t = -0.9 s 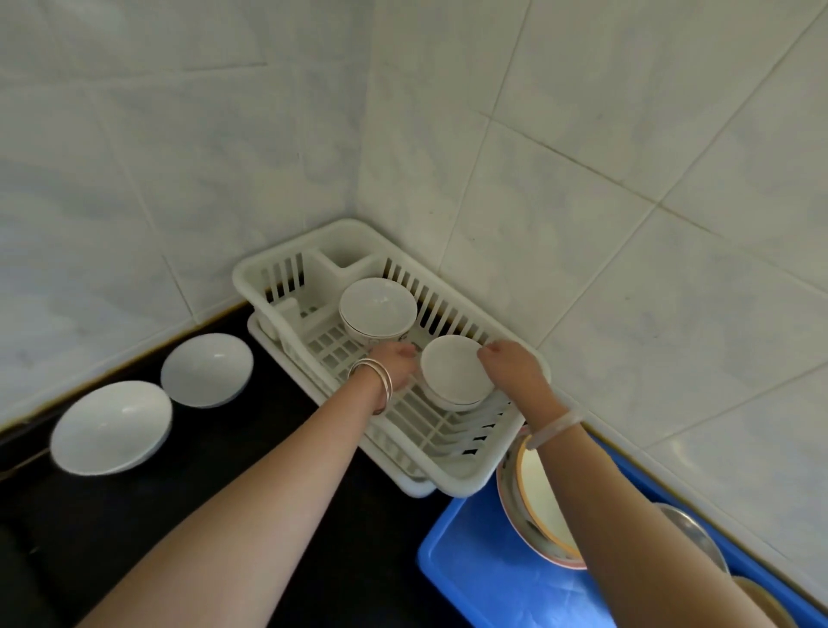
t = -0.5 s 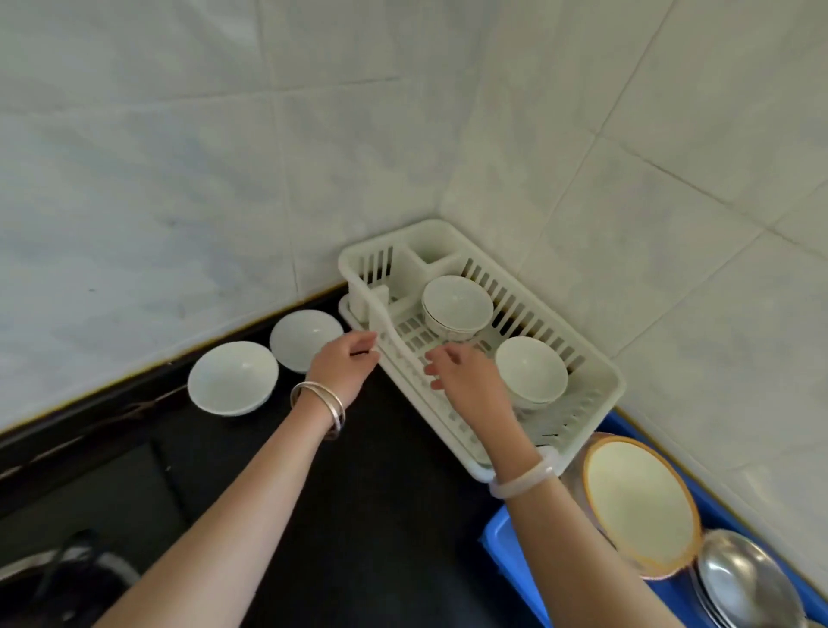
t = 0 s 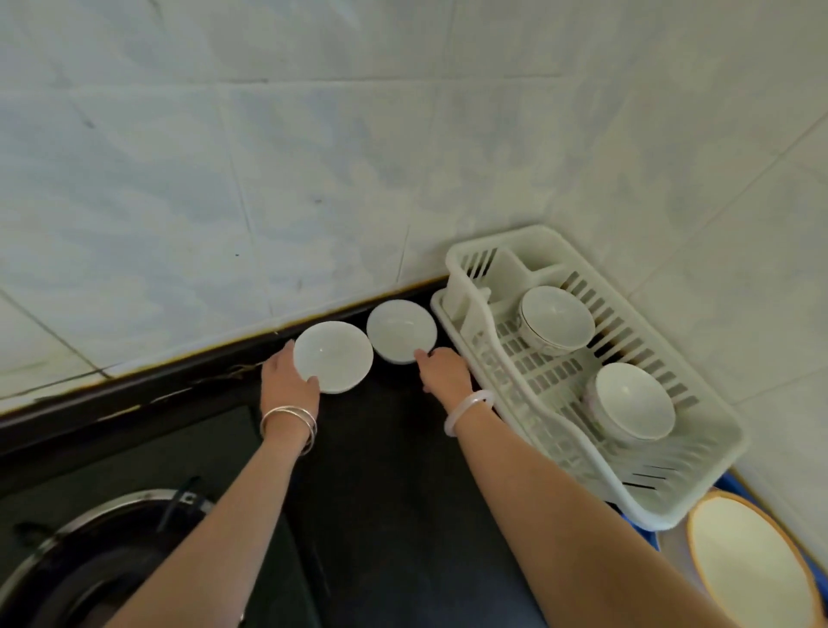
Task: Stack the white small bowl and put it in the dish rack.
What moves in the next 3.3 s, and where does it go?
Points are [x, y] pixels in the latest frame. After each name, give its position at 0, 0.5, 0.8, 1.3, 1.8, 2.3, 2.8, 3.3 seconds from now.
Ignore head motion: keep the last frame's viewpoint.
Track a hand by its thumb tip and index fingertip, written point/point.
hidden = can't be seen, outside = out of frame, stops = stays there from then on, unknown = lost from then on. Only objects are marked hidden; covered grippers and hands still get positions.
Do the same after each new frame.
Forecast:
small white bowl: [333, 357] [334, 357] [326, 362] [335, 367] [338, 365] [460, 321] [571, 364] [553, 385]
small white bowl: [401, 331] [405, 331] [360, 332] [333, 350] [337, 352] [465, 309] [580, 355] [563, 378]
left hand: [313, 378]/[289, 344] [305, 377]/[295, 354] [306, 376]/[299, 353] [301, 363]/[298, 357] [304, 360]/[303, 348] [423, 308]/[423, 290] [544, 343]/[550, 335] [527, 361]/[542, 356]
right hand: [416, 349]/[423, 368] [424, 355]/[426, 352] [394, 344]/[391, 345] [366, 354]/[368, 362] [366, 363]/[366, 347] [498, 333]/[494, 320] [597, 388]/[596, 389] [570, 409]/[575, 408]

